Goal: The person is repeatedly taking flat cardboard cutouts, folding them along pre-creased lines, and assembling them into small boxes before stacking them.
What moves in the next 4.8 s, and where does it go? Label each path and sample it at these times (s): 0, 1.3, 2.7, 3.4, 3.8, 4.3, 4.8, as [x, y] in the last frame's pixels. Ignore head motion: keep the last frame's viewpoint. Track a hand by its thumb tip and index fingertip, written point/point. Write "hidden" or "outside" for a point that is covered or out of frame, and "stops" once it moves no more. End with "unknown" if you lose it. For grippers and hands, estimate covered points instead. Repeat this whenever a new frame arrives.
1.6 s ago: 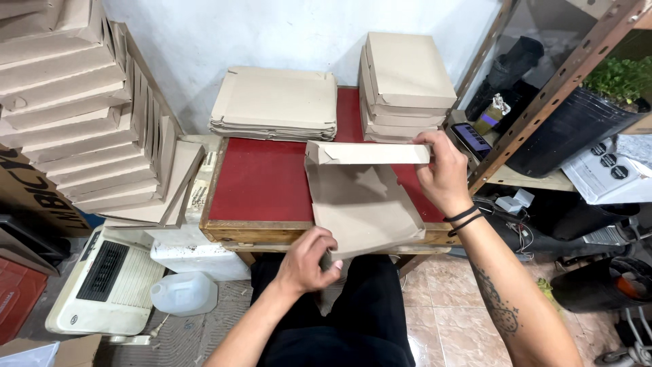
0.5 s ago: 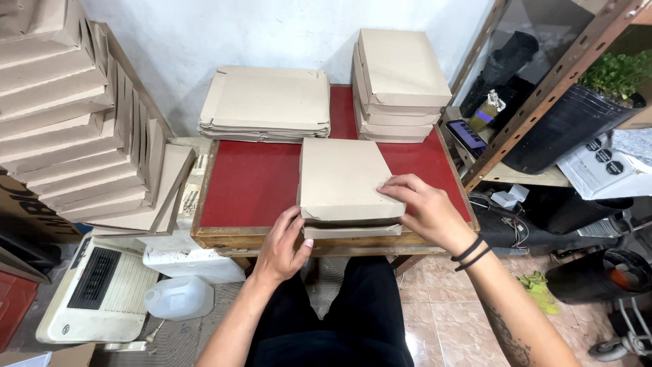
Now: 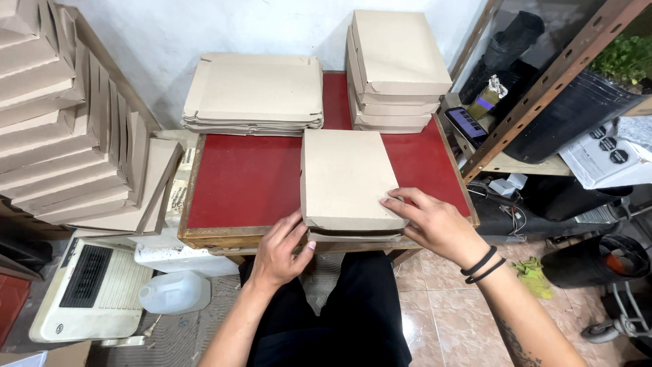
left hand: [312, 241]/[311, 224] [323, 237]/[317, 232] [380, 237]/[381, 243] [388, 234]/[390, 236] [324, 243]/[314, 242] [309, 241]/[305, 226] [312, 243]/[309, 229]
right hand: [410, 226]/[384, 202] [401, 238]/[394, 209] [391, 237]/[393, 219] [393, 239]/[395, 222] [385, 240]/[390, 223] [331, 241]/[332, 220] [318, 242]/[316, 221]

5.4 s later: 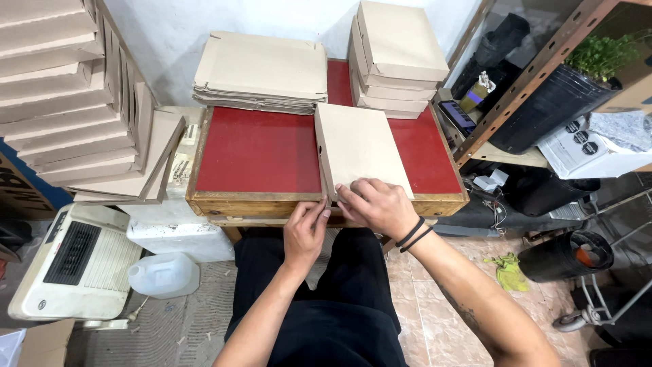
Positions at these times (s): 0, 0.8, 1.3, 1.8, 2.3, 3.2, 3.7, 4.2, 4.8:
brown cardboard box with lid: [361, 153] [368, 155] [372, 156] [373, 159] [377, 159] [382, 159] [375, 160] [369, 159] [372, 154]
left hand: [328, 209]/[326, 197] [332, 208]/[331, 198] [331, 207]/[333, 197] [338, 211]/[339, 203] [340, 205]/[341, 198] [347, 209]/[343, 199] [332, 195]/[344, 180] [338, 199]/[345, 182] [352, 194]/[344, 171]
right hand: [341, 202]/[341, 188] [346, 207]/[336, 197] [344, 207]/[339, 197] [347, 212]/[344, 202] [348, 202]/[347, 192] [352, 208]/[350, 197] [384, 212]/[385, 182] [395, 206]/[388, 185] [384, 213]/[389, 186]

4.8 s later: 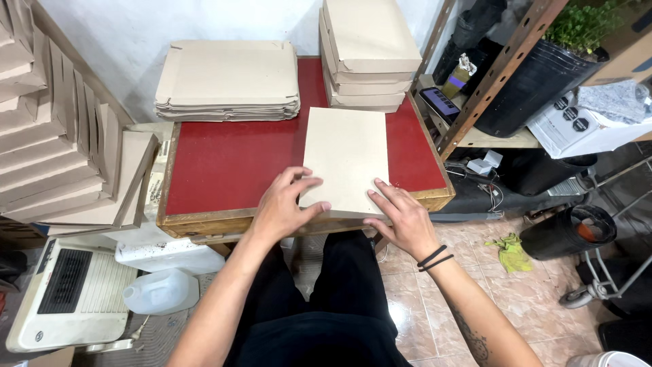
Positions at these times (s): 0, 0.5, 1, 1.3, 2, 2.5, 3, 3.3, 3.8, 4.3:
brown cardboard box with lid: [346, 161] [347, 161] [346, 161] [344, 163] [343, 164] [322, 172] [336, 76] [373, 5] [372, 11] [372, 12]
left hand: [328, 206]/[319, 182] [326, 195]/[317, 159] [354, 162]/[339, 131] [353, 160]/[339, 131] [331, 147]/[327, 139] [292, 184]/[287, 167] [307, 136]/[300, 95] [350, 65]/[345, 30] [356, 51]/[350, 30] [347, 59]/[338, 32]
right hand: [366, 221]/[367, 192] [366, 215]/[370, 174] [374, 191]/[375, 167] [370, 148]/[370, 123] [378, 178]/[377, 164] [338, 238]/[337, 192] [372, 145]/[373, 125] [406, 71]/[407, 54] [406, 58]/[403, 43] [401, 68]/[403, 40]

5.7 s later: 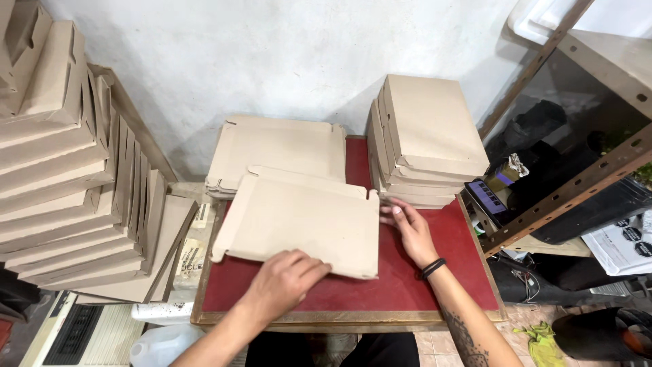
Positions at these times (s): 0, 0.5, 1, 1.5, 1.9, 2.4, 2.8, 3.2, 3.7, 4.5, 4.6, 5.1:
creased cardboard box cutout: [302, 223] [344, 272] [363, 285] [341, 294] [329, 294] [325, 294] [323, 293] [338, 295] [329, 296] [313, 286] stops
left hand: [313, 272]/[329, 269] [370, 330]/[379, 322] [307, 256]/[303, 232] [320, 226]/[333, 213] [333, 220]/[351, 220] [333, 217]/[351, 219] [334, 220]/[346, 218] [327, 226]/[332, 210] [299, 240]/[300, 226] [330, 228]/[336, 217] [331, 228]/[339, 219] [332, 227]/[342, 222]
right hand: [396, 209]/[388, 199] [375, 242]/[370, 222] [381, 250]/[378, 230] [357, 229]/[352, 213] [365, 225]/[360, 215] [360, 219]/[357, 214] [356, 222]/[355, 220] [367, 222]/[366, 218] [379, 236]/[378, 222] [360, 224]/[355, 214] stops

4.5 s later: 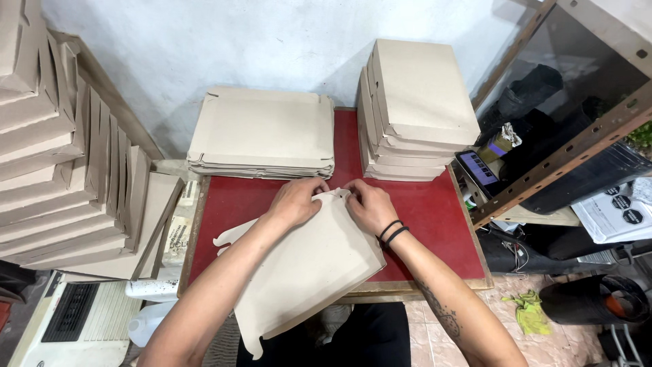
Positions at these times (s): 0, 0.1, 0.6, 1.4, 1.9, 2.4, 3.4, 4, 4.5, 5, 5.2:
creased cardboard box cutout: [304, 260] [304, 260] [304, 260] [321, 242] [336, 245] [349, 265] [342, 269] [344, 271] [345, 267] [346, 263] [331, 266]
left hand: [320, 202]/[326, 191] [321, 202]/[329, 194] [322, 201]/[332, 196] [290, 201]/[291, 180] [285, 218]/[278, 202] [308, 217]/[309, 204] [323, 198]/[328, 197] [329, 196]/[334, 196] [316, 193]/[319, 180] [305, 220]/[299, 213] [313, 209]/[312, 201]
right hand: [350, 198]/[345, 188] [352, 197]/[348, 189] [348, 194]/[347, 192] [376, 199]/[374, 195] [360, 202]/[359, 191] [336, 200]/[330, 190] [343, 196]/[343, 196] [345, 202]/[347, 200] [356, 196]/[355, 192] [370, 204]/[373, 194] [346, 203]/[342, 192]

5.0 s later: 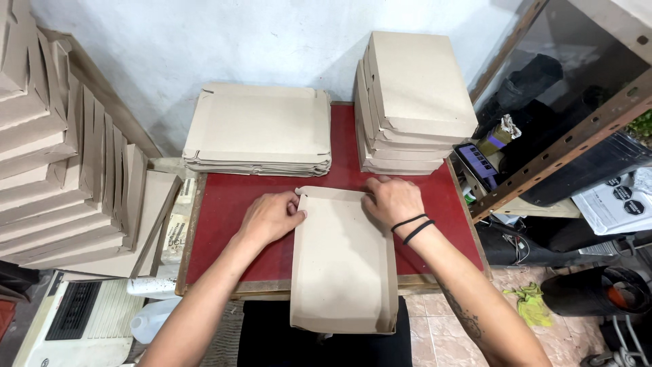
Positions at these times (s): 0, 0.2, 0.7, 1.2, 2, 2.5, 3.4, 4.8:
creased cardboard box cutout: [344, 259] [329, 262] [307, 252] [308, 251] [310, 249] [316, 232] [339, 232] [328, 236]
left hand: [303, 217]/[296, 209] [310, 205]/[310, 197] [320, 195]/[327, 191] [325, 193]/[327, 195] [316, 192]/[321, 184] [248, 215]/[242, 202] [271, 196]/[272, 191] [270, 153]/[275, 143]
right hand: [368, 199]/[371, 189] [343, 199]/[340, 187] [344, 190]/[344, 185] [346, 188]/[344, 186] [348, 191]/[348, 189] [374, 199]/[372, 193] [396, 208]/[394, 203] [363, 191]/[363, 184]

